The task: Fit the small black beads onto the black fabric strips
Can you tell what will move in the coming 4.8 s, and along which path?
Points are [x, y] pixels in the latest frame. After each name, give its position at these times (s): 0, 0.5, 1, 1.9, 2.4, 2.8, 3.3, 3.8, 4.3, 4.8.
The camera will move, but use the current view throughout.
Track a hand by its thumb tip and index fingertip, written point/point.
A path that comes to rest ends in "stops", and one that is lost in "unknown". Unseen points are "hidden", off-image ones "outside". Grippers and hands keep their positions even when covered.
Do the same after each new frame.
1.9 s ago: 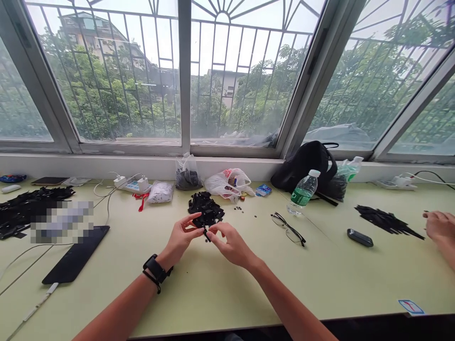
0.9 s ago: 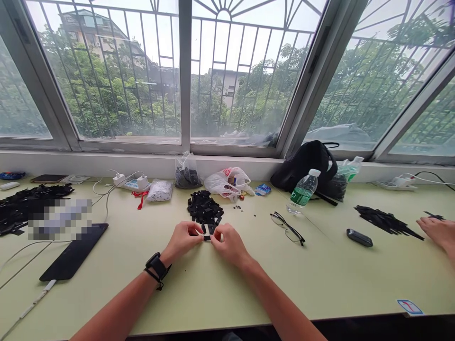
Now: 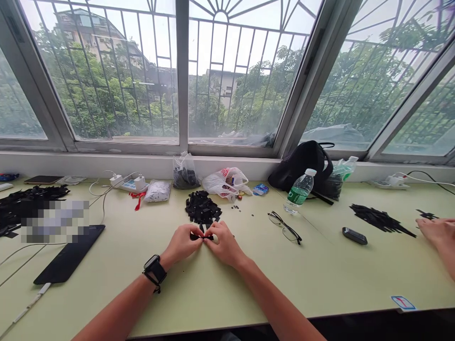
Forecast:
black fabric strip: [203, 237] [205, 236] [202, 234] [199, 238] [199, 239] [199, 242] [200, 244] [199, 245] [198, 246] [202, 242]
right hand: [207, 240]/[205, 240] [208, 239]/[207, 241] [236, 234]/[235, 236] [207, 234]/[203, 234] [206, 237]/[204, 228] [207, 236]/[206, 223] [207, 235]/[209, 217] [207, 235]/[208, 218] [206, 237]/[207, 228] [207, 233]/[204, 228]

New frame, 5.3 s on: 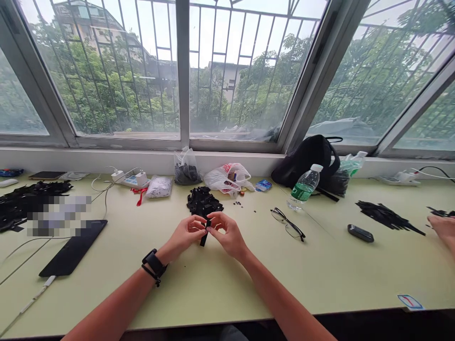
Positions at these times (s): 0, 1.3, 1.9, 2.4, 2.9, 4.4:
black fabric strip: [205, 235] [204, 224] hidden hidden hidden hidden
black fabric strip: hidden hidden hidden [196, 228] [204, 230] [206, 229]
small black bead: hidden hidden [236, 248] hidden hidden [221, 243]
left hand: [209, 232]/[208, 225] [196, 213]/[197, 214] [172, 202]/[178, 206] [193, 209]/[194, 215] [205, 226]/[204, 219] [206, 229]/[206, 225]
right hand: [209, 227]/[209, 219] [215, 228]/[208, 224] [190, 256]/[179, 254] [203, 231]/[197, 228] [209, 225]/[204, 224] [222, 242]/[223, 244]

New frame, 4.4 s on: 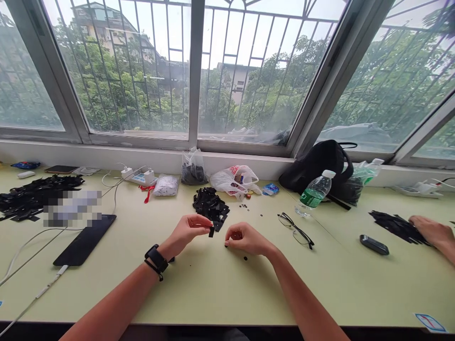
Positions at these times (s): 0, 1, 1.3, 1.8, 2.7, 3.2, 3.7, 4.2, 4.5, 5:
black fabric strip: [212, 230] [213, 230] [215, 232] [215, 241] [214, 241] [210, 237] [212, 236] [210, 240] stops
small black bead: [226, 245] [217, 242] [217, 242] hidden hidden hidden hidden hidden hidden hidden
left hand: [212, 231]/[212, 226] [215, 233]/[214, 231] [214, 233]/[211, 238] [210, 242]/[208, 246] [208, 240]/[205, 243] [216, 235]/[211, 235] [218, 236]/[220, 234] [219, 240]/[218, 234] [221, 243]/[222, 238] [219, 241]/[220, 231]
right hand: [228, 245]/[228, 246] [218, 231]/[221, 239] [221, 233]/[226, 241] [223, 242]/[229, 247] [219, 240]/[226, 246] [218, 232]/[221, 237] [219, 231]/[222, 237] [221, 227]/[222, 233] [222, 226]/[222, 232] [240, 235]/[240, 237]

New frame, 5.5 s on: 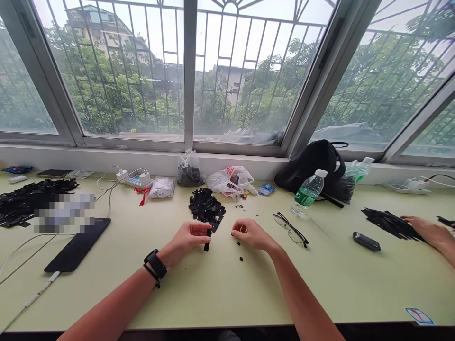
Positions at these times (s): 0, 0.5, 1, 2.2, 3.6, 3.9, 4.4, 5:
black fabric strip: [208, 241] [207, 241] [208, 243] [208, 246] [212, 241] [212, 235] [213, 233] [212, 228]
left hand: [214, 241]/[215, 228] [213, 237]/[214, 228] [214, 241]/[217, 231] [217, 241]/[216, 236] [213, 238]/[217, 234] [211, 231]/[214, 230] stops
right hand: [234, 234]/[234, 236] [231, 234]/[230, 236] [213, 239]/[214, 240] [214, 241]/[212, 237] [215, 237]/[214, 236] [216, 235]/[214, 235] [213, 235]/[214, 232] [215, 230]/[214, 231]

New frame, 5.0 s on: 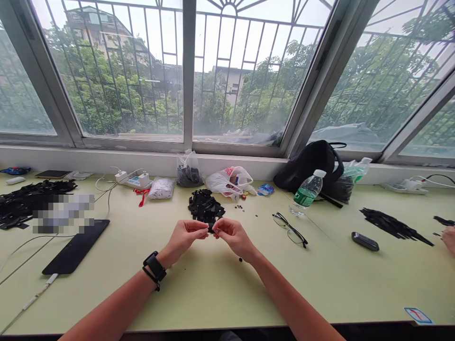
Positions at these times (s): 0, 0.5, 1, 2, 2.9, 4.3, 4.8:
black fabric strip: hidden hidden hidden [182, 254] [207, 228] [205, 235] [202, 234]
left hand: [209, 231]/[210, 228] [204, 224]/[203, 222] [180, 206]/[185, 211] [187, 209]/[189, 216] [206, 228]/[206, 225] [210, 230]/[210, 239] [209, 228]/[206, 239]
right hand: [215, 231]/[213, 232] [220, 229]/[215, 229] [208, 220]/[203, 217] [185, 258]/[186, 257] [208, 233]/[207, 231] [214, 223]/[216, 229] [247, 264]/[244, 258]

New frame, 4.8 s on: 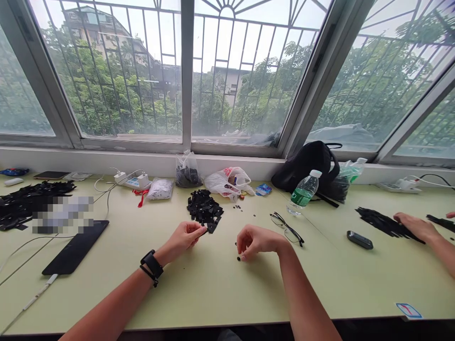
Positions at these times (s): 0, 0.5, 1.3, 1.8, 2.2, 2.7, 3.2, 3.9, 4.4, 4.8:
black fabric strip: [201, 234] [200, 235] [206, 236] [205, 244] [206, 245] [206, 241] [204, 246] stops
small black bead: [238, 259] [227, 254] [209, 247] [209, 247] hidden hidden hidden hidden hidden hidden
small black bead: [236, 243] hidden hidden hidden hidden hidden hidden [236, 244] [231, 241] [215, 230]
left hand: [207, 228]/[205, 239] [207, 226]/[206, 236] [211, 236]/[209, 245] [208, 240]/[198, 250] [208, 244]/[199, 252] [208, 241]/[201, 246] [212, 242]/[211, 237] [212, 244]/[213, 239] [211, 241]/[213, 236] [210, 237]/[211, 230]
right hand: [245, 263]/[242, 257] [229, 258]/[226, 256] [210, 233]/[216, 242] [214, 241]/[222, 249] [215, 244]/[224, 248] [212, 239]/[220, 245] [210, 235]/[216, 241] [239, 248]/[237, 244] [235, 243]/[234, 242] [216, 233]/[219, 227]

